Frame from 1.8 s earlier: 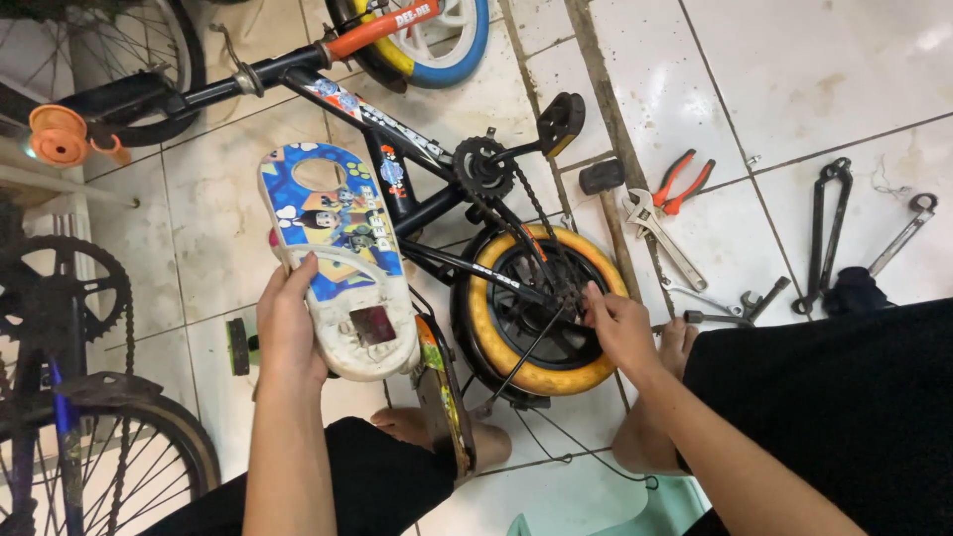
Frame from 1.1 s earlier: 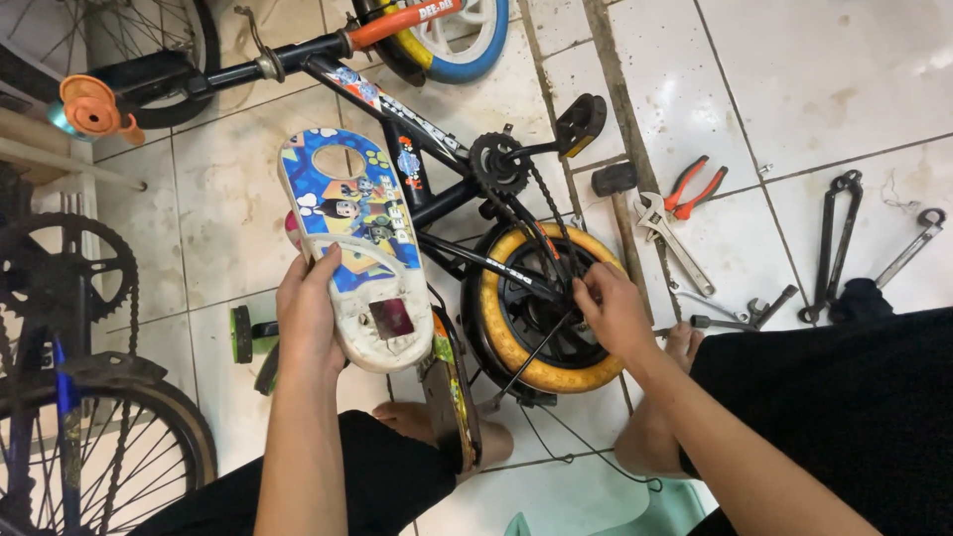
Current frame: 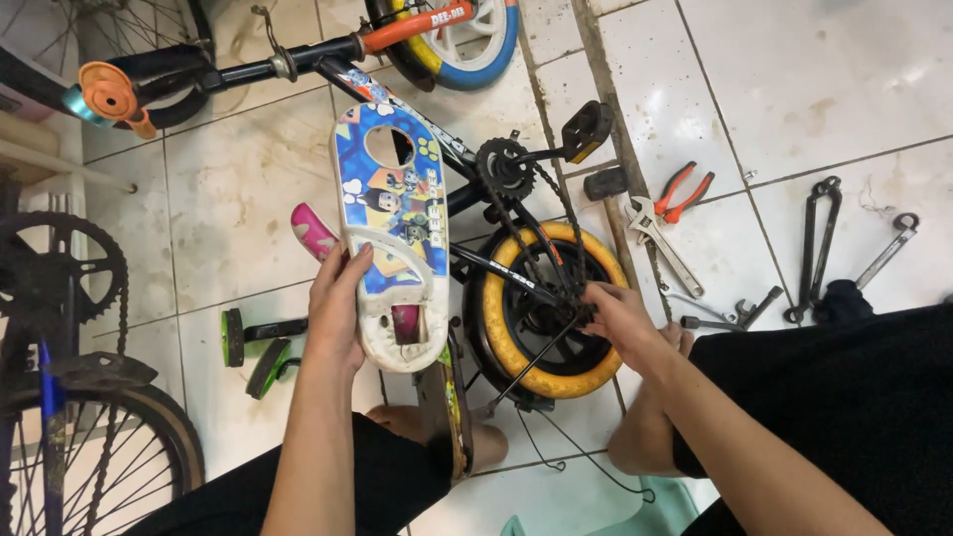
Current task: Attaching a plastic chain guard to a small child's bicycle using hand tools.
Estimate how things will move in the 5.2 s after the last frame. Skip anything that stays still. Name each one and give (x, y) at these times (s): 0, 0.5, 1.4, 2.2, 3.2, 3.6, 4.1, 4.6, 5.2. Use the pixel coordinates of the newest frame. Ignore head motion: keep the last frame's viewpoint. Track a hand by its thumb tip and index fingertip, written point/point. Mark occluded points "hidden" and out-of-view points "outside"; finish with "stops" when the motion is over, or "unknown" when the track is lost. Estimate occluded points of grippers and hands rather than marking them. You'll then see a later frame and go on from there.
blue and white plastic chain guard: (393, 234) (396, 234) (381, 211) (568, 203) (570, 205) (586, 191) (608, 198) (607, 189) (593, 203)
left hand: (377, 244)/(357, 231) (384, 238)/(361, 229) (396, 247)/(351, 237) (576, 285)/(542, 271) (581, 337)/(575, 350) (581, 315)/(576, 327) (573, 315)/(559, 339) (582, 320)/(578, 343) (559, 364)/(545, 374)
right hand: (578, 292)/(582, 286) (574, 286)/(577, 283) (594, 270)/(595, 303) (623, 235)/(621, 211) (628, 227)/(618, 214) (643, 225)/(629, 214) (649, 231)/(624, 248) (653, 237)/(627, 230) (640, 243)/(620, 232)

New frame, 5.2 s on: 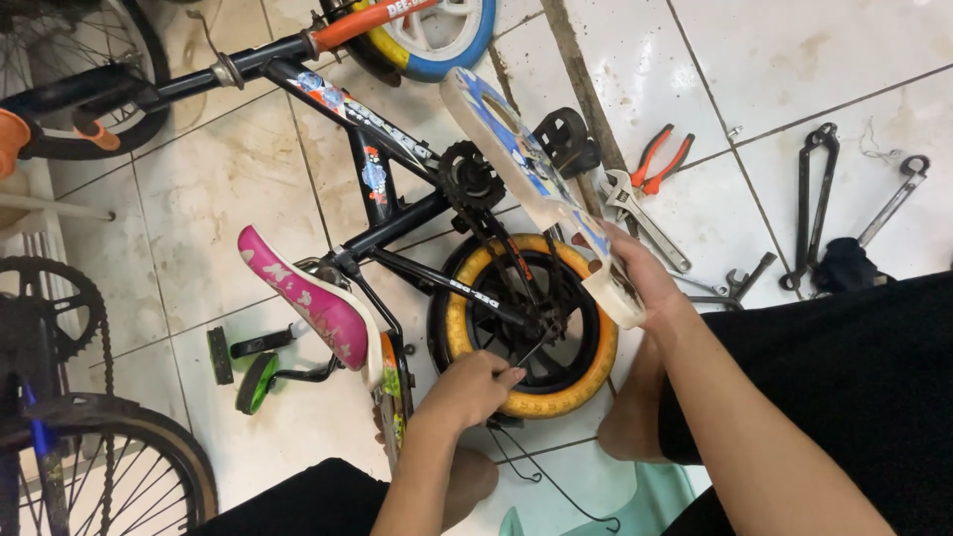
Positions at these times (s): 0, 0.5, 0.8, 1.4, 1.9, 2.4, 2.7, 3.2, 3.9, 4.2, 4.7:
blue and white plastic chain guard: (542, 194) (539, 197) (536, 199) (521, 218) (511, 234) (483, 258) (478, 253) (482, 255) (501, 232) (538, 192) (580, 232)
left hand: (516, 372)/(508, 380) (526, 375)/(514, 379) (524, 369)/(513, 399) (536, 382)/(504, 408) (532, 380)/(523, 388) (532, 383)/(523, 388) (531, 387)/(520, 387) (530, 385)/(520, 393) (529, 386)/(517, 410) (538, 382)/(513, 381) (574, 300)/(538, 274)
right hand: (593, 234)/(576, 221) (590, 221)/(577, 210) (593, 221)/(581, 214) (588, 240)/(583, 228) (559, 265)/(549, 260) (552, 276)/(541, 272) (550, 269)/(541, 273) (551, 268)/(542, 279) (570, 260)/(559, 270) (604, 241)/(584, 251) (626, 276)/(623, 277)

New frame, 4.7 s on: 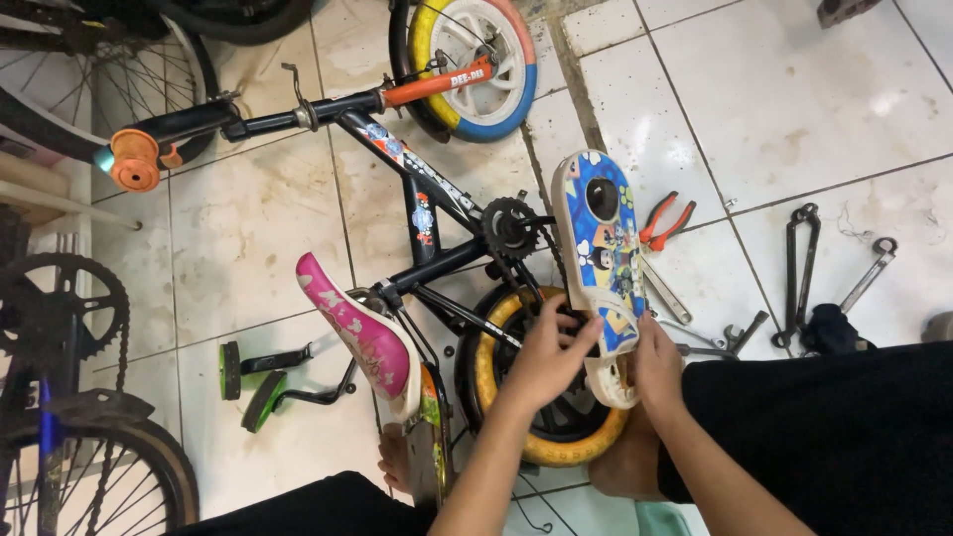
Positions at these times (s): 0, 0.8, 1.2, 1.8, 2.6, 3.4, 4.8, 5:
blue and white plastic chain guard: (603, 268) (595, 269) (591, 265) (590, 263) (620, 269) (635, 275) (634, 292) (631, 290)
small child's bicycle with pink seat: (447, 262) (447, 262) (447, 262) (447, 262) (472, 240) stops
left hand: (605, 321)/(566, 302) (596, 318)/(595, 324) (598, 319)/(594, 327) (330, 255)/(309, 250) (402, 260)/(394, 278) (412, 248)/(404, 272) (403, 251)/(399, 271) (404, 252)/(400, 271)
right hand: (640, 310)/(634, 314) (605, 207)/(656, 194) (559, 205)/(611, 175) (547, 215)/(602, 175) (597, 207)/(625, 201) (630, 233)/(646, 210) (598, 227)/(641, 226) (594, 225)/(634, 225)

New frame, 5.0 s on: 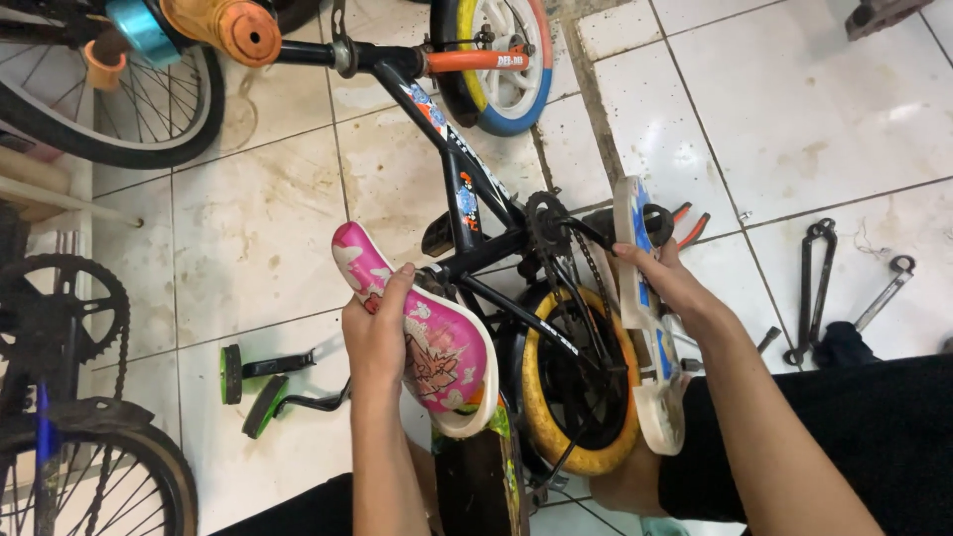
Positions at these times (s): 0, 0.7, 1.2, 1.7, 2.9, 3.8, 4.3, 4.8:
blue and white plastic chain guard: (649, 310) (635, 306) (646, 269) (628, 246) (605, 273) (603, 285) (591, 271) (596, 272)
small child's bicycle with pink seat: (488, 250) (481, 256) (465, 261) (455, 265) (474, 227) stops
left hand: (419, 271)/(413, 288) (414, 270)/(408, 284) (387, 280)/(381, 294) (367, 297)/(360, 305) (596, 265)/(587, 269) (600, 265)/(593, 270) (590, 263)/(581, 267) (594, 267)/(565, 264)
right hand: (614, 243)/(652, 241) (592, 242)/(645, 234) (694, 183)/(699, 204) (614, 237)/(656, 207) (836, 211)/(864, 137) (621, 212)/(667, 169) (687, 168)/(723, 172) (568, 219)/(599, 197)

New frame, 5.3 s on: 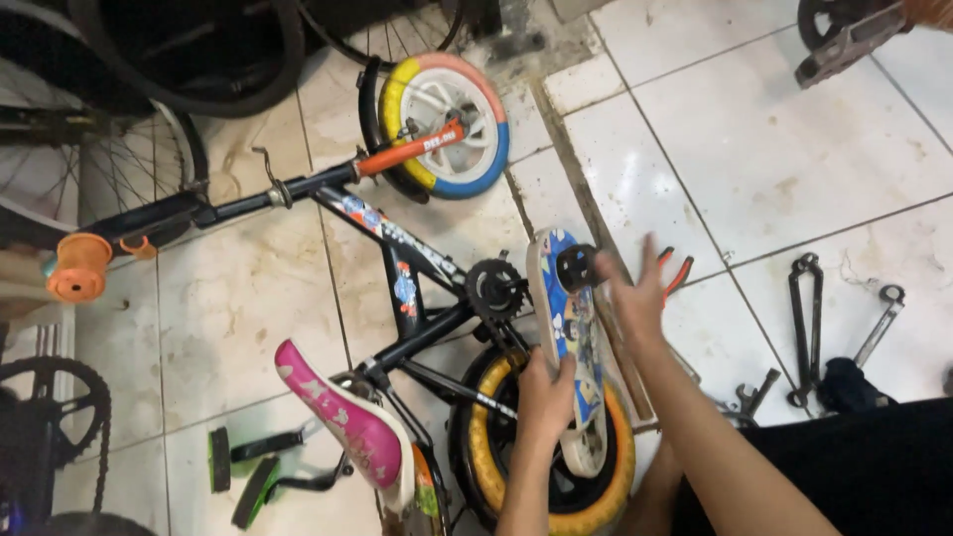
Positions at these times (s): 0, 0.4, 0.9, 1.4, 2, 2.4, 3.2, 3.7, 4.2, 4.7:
blue and white plastic chain guard: (569, 342) (577, 336) (570, 330) (576, 333) (580, 338) (551, 351) (546, 361) (524, 349) (533, 351) (538, 350)
small child's bicycle with pink seat: (433, 328) (433, 328) (440, 310) (440, 319) (440, 317) (440, 321) (437, 329) (438, 331) (440, 328) (450, 328)
left hand: (570, 355)/(567, 357) (587, 351)/(557, 356) (329, 365)/(312, 376) (356, 368)/(355, 372) (356, 373)/(354, 378) (356, 369)/(357, 373) (359, 370)/(356, 376) (357, 369)/(355, 375) (371, 375)/(325, 378) (586, 470)/(552, 463)
right hand: (597, 262)/(649, 237) (593, 252)/(639, 224) (609, 239)/(646, 232) (543, 259)/(569, 247) (537, 268)/(555, 269) (522, 290)/(550, 278) (511, 376)/(552, 316) (496, 381)/(530, 313) (531, 387)/(555, 324) (551, 420)/(564, 345)

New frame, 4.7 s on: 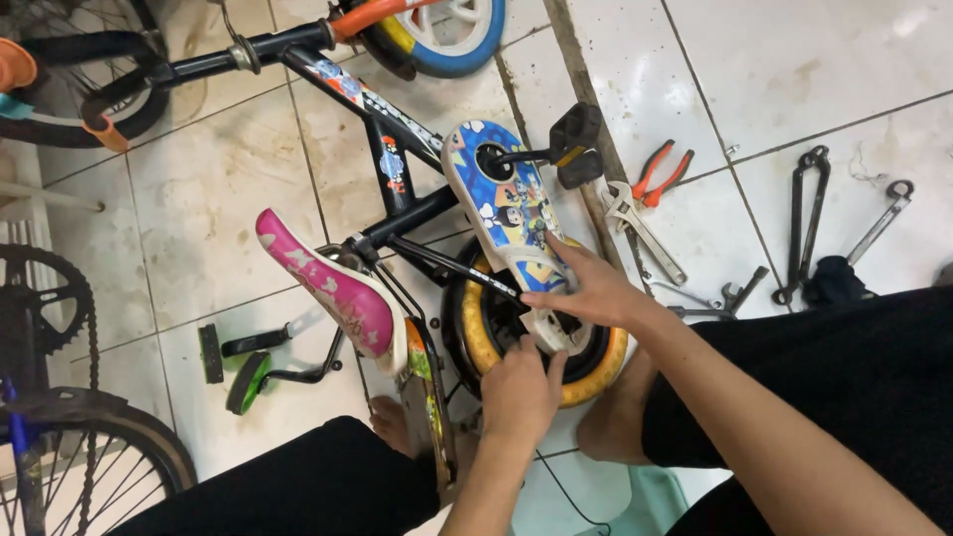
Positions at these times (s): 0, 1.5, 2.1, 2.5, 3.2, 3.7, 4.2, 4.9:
small child's bicycle with pink seat: (421, 210) (423, 224) (417, 227) (418, 229) (415, 228) (408, 233) stops
left hand: (560, 354)/(527, 350) (547, 363)/(529, 398) (541, 363)/(530, 397) (541, 366)/(532, 400) (543, 365)/(539, 401) (535, 365)/(533, 388) (535, 363)/(529, 369) (535, 361)/(528, 366)
right hand: (524, 300)/(543, 233) (530, 291)/(548, 224) (528, 293)/(553, 221) (531, 292)/(555, 217) (539, 295)/(553, 217) (522, 300)/(540, 229) (526, 306)/(544, 231) (539, 305)/(557, 236)

